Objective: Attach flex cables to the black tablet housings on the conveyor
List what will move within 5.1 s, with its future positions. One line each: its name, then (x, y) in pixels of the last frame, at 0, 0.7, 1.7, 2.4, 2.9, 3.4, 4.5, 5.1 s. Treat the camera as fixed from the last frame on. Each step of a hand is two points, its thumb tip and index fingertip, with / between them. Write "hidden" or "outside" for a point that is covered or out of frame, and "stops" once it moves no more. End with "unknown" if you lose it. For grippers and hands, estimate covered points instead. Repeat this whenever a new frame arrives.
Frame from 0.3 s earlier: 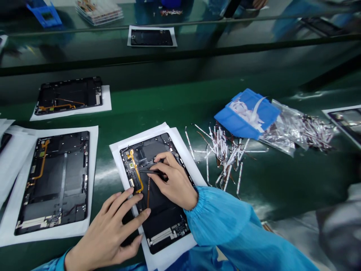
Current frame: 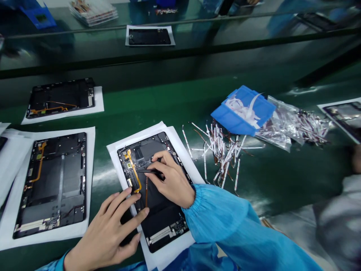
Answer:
black tweezers: (153, 172) (154, 171) (152, 165) (151, 164) (151, 164) (165, 155) (160, 261) (155, 155)
left hand: (141, 230)/(149, 211) (139, 198)/(144, 180) (140, 179)/(138, 164) (140, 178)/(139, 164) (139, 177)/(138, 165) (146, 194)/(148, 172) (137, 177)/(135, 156) (135, 178)/(133, 159)
right hand: (149, 172)/(147, 172) (150, 170)/(144, 165) (148, 164)/(145, 165) (149, 163)/(145, 164) (149, 162)/(144, 164) (153, 151)/(153, 153) (160, 231)/(143, 218) (152, 160)/(149, 156)

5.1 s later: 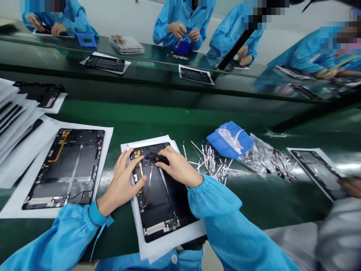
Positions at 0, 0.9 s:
left hand: (141, 174)/(143, 158) (189, 238)/(185, 238)
right hand: (157, 162)/(155, 158) outside

